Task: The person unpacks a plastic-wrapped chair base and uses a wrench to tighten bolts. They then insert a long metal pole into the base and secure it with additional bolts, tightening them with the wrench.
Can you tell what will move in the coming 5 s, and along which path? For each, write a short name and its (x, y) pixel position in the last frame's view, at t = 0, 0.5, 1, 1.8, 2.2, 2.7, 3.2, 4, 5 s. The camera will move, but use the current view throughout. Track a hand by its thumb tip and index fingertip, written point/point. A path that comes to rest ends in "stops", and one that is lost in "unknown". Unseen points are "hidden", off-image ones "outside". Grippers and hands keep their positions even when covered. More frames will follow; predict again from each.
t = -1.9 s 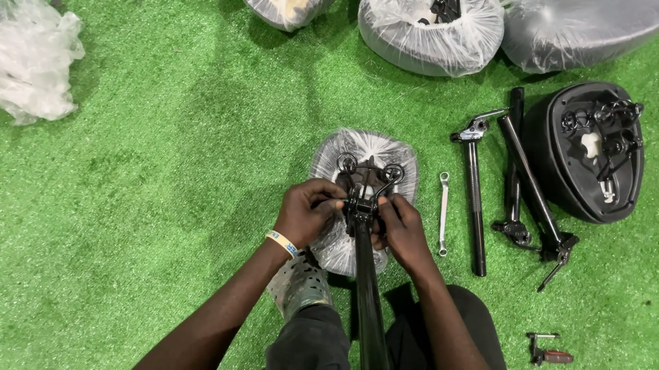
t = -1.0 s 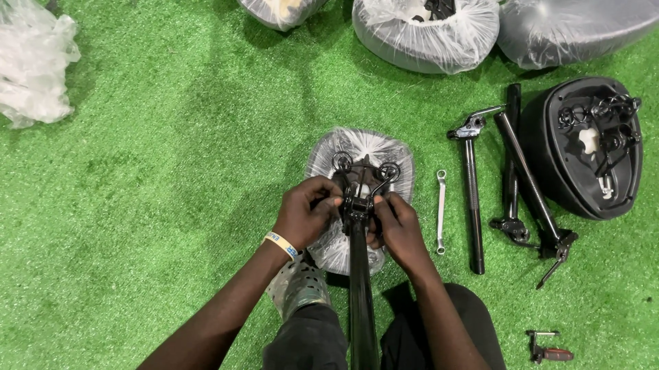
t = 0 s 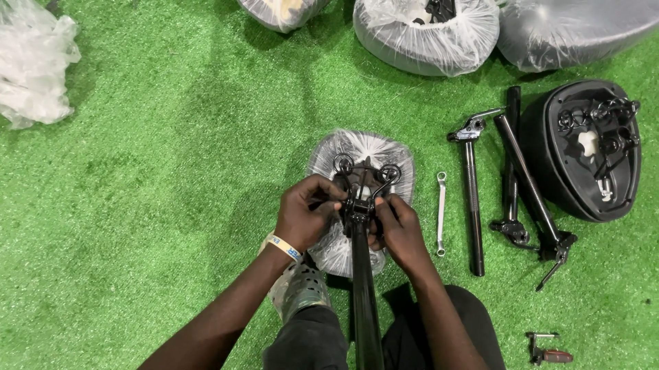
plastic-wrapped seat base with springs: (359, 196) (361, 196) (359, 195) (362, 193) (372, 170) stops
long black metal pole: (364, 288) (369, 288) (363, 288) (357, 287) (426, 271) (409, 269) (405, 269) (392, 269) (394, 269)
left hand: (341, 204)/(338, 194) (342, 211)/(342, 205) (334, 215)/(335, 202) (328, 202)/(318, 200) (338, 172)/(330, 170) (358, 176)/(358, 166) (359, 175)/(360, 166) (355, 169)/(354, 165) (355, 168)/(352, 166)
right hand: (381, 202)/(373, 214) (382, 201)/(372, 212) (382, 201)/(373, 212) (382, 196)/(375, 206) (397, 167)/(391, 179) (400, 164)/(393, 179) (400, 164)/(393, 178) (398, 164)/(389, 178) (397, 166)/(385, 180)

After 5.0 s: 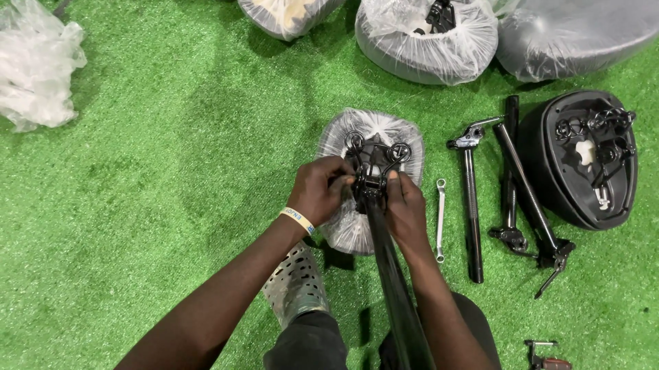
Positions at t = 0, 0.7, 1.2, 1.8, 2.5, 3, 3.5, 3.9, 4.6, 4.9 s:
long black metal pole: (391, 280) (374, 282) (381, 279) (384, 277) (395, 279) (426, 150) (393, 214) (401, 194) (414, 194) (411, 172)
silver ring wrench: (440, 220) (441, 214) (448, 210) (449, 185) (452, 197) (459, 200) (458, 200) (406, 235) (427, 138) (474, 146)
left hand: (353, 179)/(350, 176) (351, 181)/(349, 174) (353, 179)/(351, 173) (355, 180)/(352, 176) (363, 213)/(373, 173) (383, 194)/(375, 175) (365, 202)/(380, 175) (377, 199)/(378, 173) (380, 197)/(376, 172) (379, 194)/(374, 173)
right hand: (394, 176)/(382, 191) (436, 197)/(444, 202) (441, 207)/(447, 206) (437, 185)/(446, 178) (439, 183)/(438, 187) (439, 182)/(437, 183) (435, 183)/(423, 186) (392, 213)/(390, 211) (413, 145)/(404, 165) (441, 151)/(430, 166)

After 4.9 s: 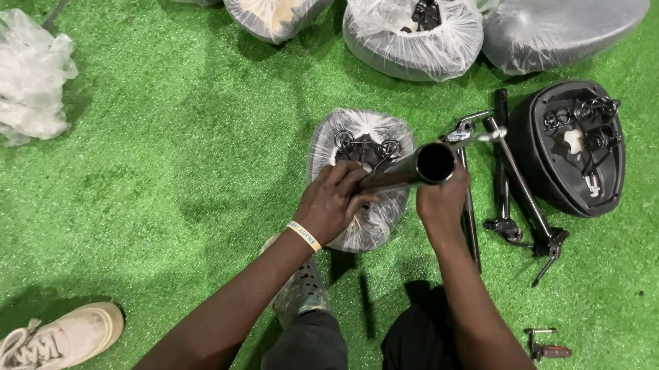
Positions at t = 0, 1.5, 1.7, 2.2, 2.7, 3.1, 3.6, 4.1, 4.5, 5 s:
long black metal pole: (401, 173) (401, 165) (403, 165) (404, 165) (414, 170) (406, 170) (408, 166) (410, 171) (413, 182) (409, 190)
silver ring wrench: (460, 145) (404, 232) (402, 240) (397, 241) (432, 140) (410, 155) (387, 171) stops
right hand: (429, 151)/(419, 166) (385, 214)/(384, 211) (382, 223)/(383, 214) (382, 225)/(385, 217) (405, 140)/(403, 163) (393, 186)/(385, 199) (389, 185)/(378, 194) (382, 191)/(373, 195) (385, 196)/(376, 197) (390, 176)/(375, 197)

